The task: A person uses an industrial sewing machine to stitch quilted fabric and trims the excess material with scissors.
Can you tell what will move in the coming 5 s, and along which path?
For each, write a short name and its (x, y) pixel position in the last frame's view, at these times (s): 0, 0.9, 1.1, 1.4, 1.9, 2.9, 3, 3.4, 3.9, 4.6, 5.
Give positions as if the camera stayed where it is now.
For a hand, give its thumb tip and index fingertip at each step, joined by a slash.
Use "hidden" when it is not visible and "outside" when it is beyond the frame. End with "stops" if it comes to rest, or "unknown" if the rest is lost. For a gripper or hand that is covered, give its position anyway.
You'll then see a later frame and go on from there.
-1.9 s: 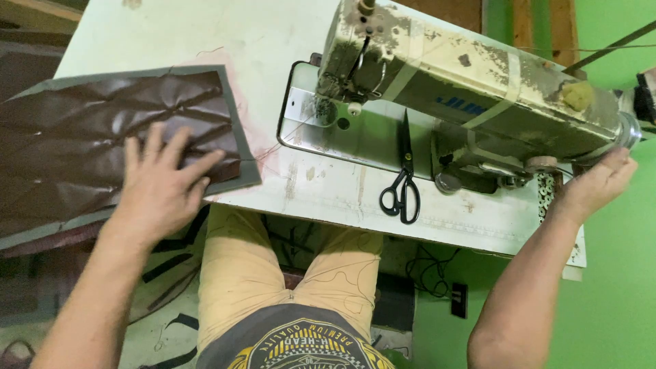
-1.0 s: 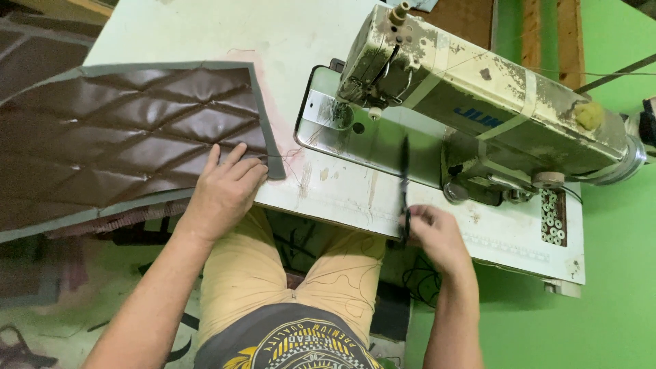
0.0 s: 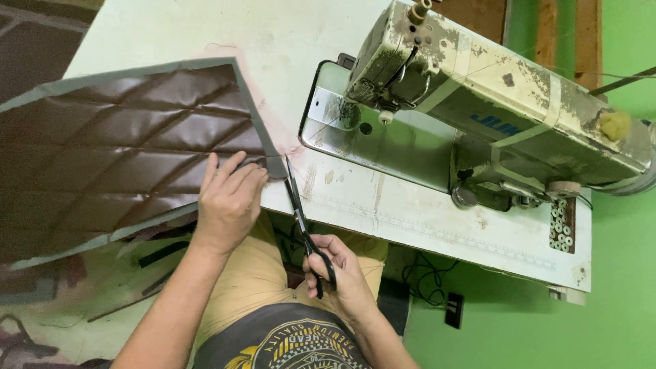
brown quilted leather panel: (123, 156) (125, 155) (125, 156) (130, 155) (122, 155) (128, 156) (128, 155) (129, 155) (139, 165) (148, 169) (156, 175)
black scissors: (301, 220) (295, 235) (289, 225) (294, 221) (325, 205) (291, 218) (291, 217) (292, 218) (297, 212) (300, 210) (303, 204)
left hand: (264, 177)/(263, 174) (272, 176)/(269, 170) (271, 176)/(271, 173) (270, 176)/(270, 175) (263, 178)/(262, 174) (270, 175)/(270, 172) (270, 174)/(270, 173) (271, 176)/(271, 175) (285, 195)/(281, 194) (291, 209)/(290, 206) (295, 218)/(295, 217)
right hand: (311, 258)/(308, 242) (309, 277)/(305, 262) (298, 261)/(297, 247) (298, 260)/(300, 243) (340, 227)/(329, 220) (298, 256)/(298, 244) (297, 255)/(298, 241) (297, 257)/(300, 242) (302, 248)/(303, 235) (304, 243)/(304, 233) (308, 233)/(308, 227)

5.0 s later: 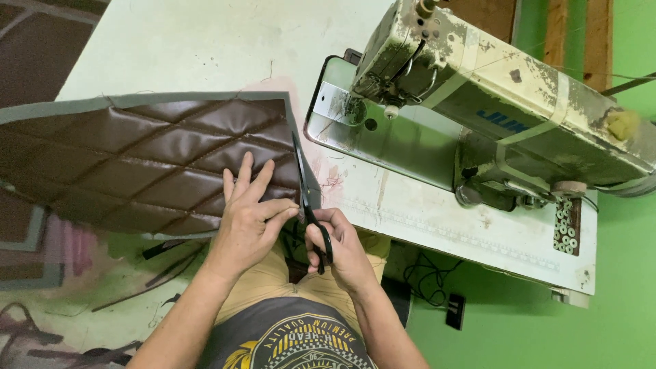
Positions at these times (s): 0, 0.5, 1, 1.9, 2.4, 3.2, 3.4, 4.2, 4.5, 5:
brown quilted leather panel: (159, 164) (168, 166) (171, 173) (170, 175) (169, 173) (144, 105) (159, 91) (165, 94) (180, 98) (180, 101)
black scissors: (304, 197) (310, 184) (313, 174) (314, 166) (326, 166) (377, 199) (375, 211) (329, 250) (308, 234) (303, 224)
short gray foam strip: hidden hidden (337, 149) (337, 149) (349, 129) (387, 151) (379, 164) (389, 178) stops
left hand: (296, 210)/(296, 209) (300, 222)/(303, 220) (299, 234)/(302, 230) (294, 244)/(294, 243) (288, 251)/(289, 252) (264, 206)/(273, 157) (253, 196)/(275, 161) (236, 186)/(267, 170) (243, 198)/(276, 178) (249, 200)/(279, 180)
right hand: (309, 225)/(309, 220) (317, 211)/(314, 208) (317, 197)/(314, 196) (324, 182)/(319, 186) (326, 192)/(328, 187) (390, 220)/(382, 216) (386, 242)/(377, 235) (351, 291)/(338, 272) (321, 273)/(316, 255) (310, 263)/(310, 245)

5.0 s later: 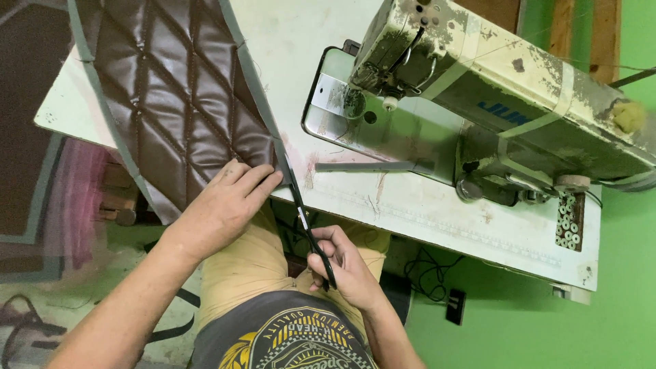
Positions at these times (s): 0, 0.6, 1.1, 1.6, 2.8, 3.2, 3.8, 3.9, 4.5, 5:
brown quilted leather panel: (176, 92) (177, 92) (177, 95) (188, 101) (218, 112) (225, 120) (228, 128) (227, 128) (228, 139) (230, 149)
black scissors: (302, 217) (303, 215) (303, 221) (306, 208) (316, 202) (317, 196) (316, 188) (315, 188) (312, 179) (313, 168)
left hand: (247, 193)/(278, 173) (249, 196)/(282, 177) (282, 192)/(279, 173) (290, 198)/(290, 189) (308, 230)/(306, 220) (307, 241)/(309, 228) (293, 256)/(308, 244) (291, 257)/(305, 245) (292, 269)/(303, 258) (289, 282)/(302, 273)
right hand: (309, 257)/(310, 239) (310, 256)/(310, 239) (310, 264)/(310, 245) (310, 245)/(311, 228) (317, 226)/(317, 218) (317, 220)/(318, 212) (317, 209)/(318, 201) (314, 209)/(315, 201) (310, 199)/(312, 193) (309, 186)/(311, 183)

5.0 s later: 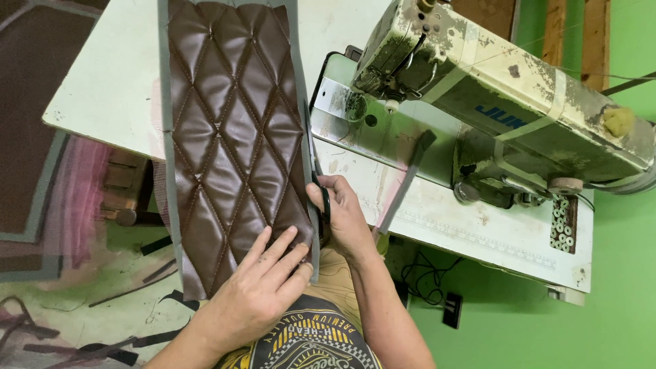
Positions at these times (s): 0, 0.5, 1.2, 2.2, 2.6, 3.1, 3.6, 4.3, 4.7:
brown quilted leather panel: (236, 149) (235, 156) (233, 166) (231, 178) (231, 185) (229, 189) (198, 157) (142, 136) (118, 84)
black scissors: (315, 169) (311, 159) (310, 133) (306, 107) (310, 93) (312, 81) (318, 90) (312, 92) (321, 92)
long thin gray foam strip: hidden hidden hidden (308, 97) (317, 90) (310, 173) (297, 156) stops
left hand: (292, 279)/(304, 270) (291, 296)/(297, 286) (287, 318)/(290, 310) (269, 334)/(275, 328) (255, 355)/(270, 342) (230, 356)/(263, 321) (191, 321)/(205, 312) (284, 104)/(246, 53) (229, 108)/(239, 100)
right hand: (311, 186)/(312, 183) (304, 176)/(309, 171) (302, 146)/(303, 151) (299, 116)/(304, 126) (304, 103)/(310, 123) (305, 90)/(313, 109) (309, 104)/(322, 103) (303, 105)/(312, 107) (314, 118)/(329, 107)

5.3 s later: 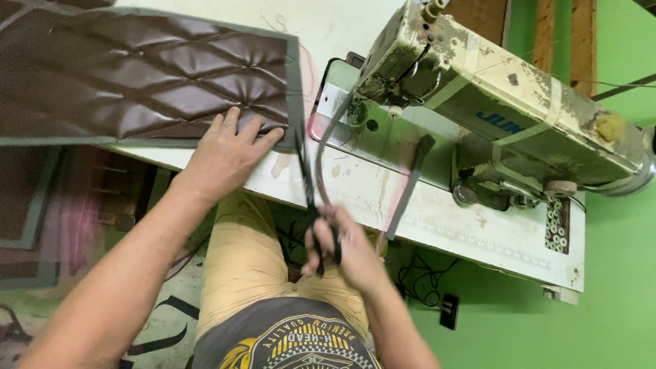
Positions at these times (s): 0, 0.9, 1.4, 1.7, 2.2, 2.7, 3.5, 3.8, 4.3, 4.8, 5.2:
brown quilted leather panel: (149, 80) (142, 90) (138, 94) (143, 93) (157, 108) (158, 116) (160, 117) (158, 118) (162, 119) (161, 119) (158, 99)
black scissors: (310, 195) (299, 180) (299, 179) (301, 181) (306, 173) (311, 166) (313, 157) (309, 149) (313, 141) (314, 141) (324, 139)
left hand: (262, 141)/(276, 133) (275, 149)/(281, 136) (280, 148)/(282, 132) (284, 146)/(287, 125) (290, 157)/(295, 148) (299, 171)/(303, 161) (298, 183)/(302, 169) (292, 180)/(296, 167) (293, 188)/(299, 175) (283, 195)/(287, 184) (266, 203)/(261, 192)
right hand: (316, 222)/(311, 213) (297, 203)/(299, 202) (295, 204)/(298, 200) (299, 209)/(300, 204) (304, 194)/(304, 194) (308, 184)/(307, 186) (309, 172)/(309, 174) (309, 164)/(304, 170) (315, 150)/(306, 160) (315, 154)/(309, 159) (318, 158)/(322, 155)

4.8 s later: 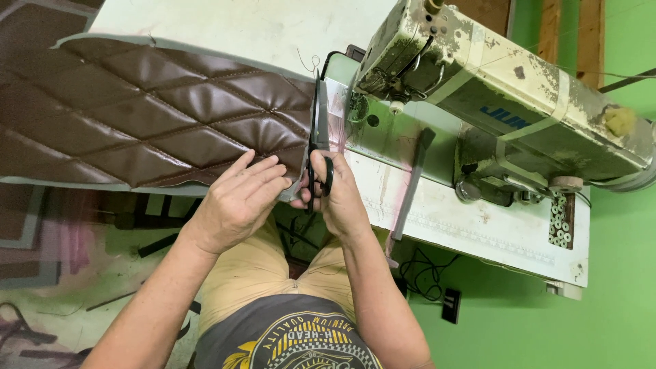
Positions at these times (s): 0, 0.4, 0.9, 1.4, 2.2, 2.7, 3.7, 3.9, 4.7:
brown quilted leather panel: (156, 118) (153, 97) (147, 81) (189, 80) (184, 94) (184, 101) (189, 99) (202, 106) (211, 114)
black scissors: (314, 138) (324, 136) (337, 147) (329, 164) (302, 229) (299, 217) (303, 218) (303, 209) (306, 203)
wide gray foam strip: (323, 118) (317, 122) (335, 128) (336, 152) (338, 161) stops
left hand: (282, 194)/(286, 183) (266, 202)/(261, 190) (232, 190)/(251, 153) (226, 199)/(269, 171) (236, 188)/(277, 171) (234, 194)/(279, 181) (266, 192)/(283, 182) (277, 204)/(289, 193) (282, 216)/(291, 204)
right hand: (314, 151)/(309, 157) (319, 156)/(322, 152) (330, 167)/(341, 158) (337, 210)/(331, 185) (314, 269)/(307, 250) (308, 253)/(303, 238) (307, 255)/(306, 238) (309, 242)/(305, 227) (306, 229)/(302, 221)

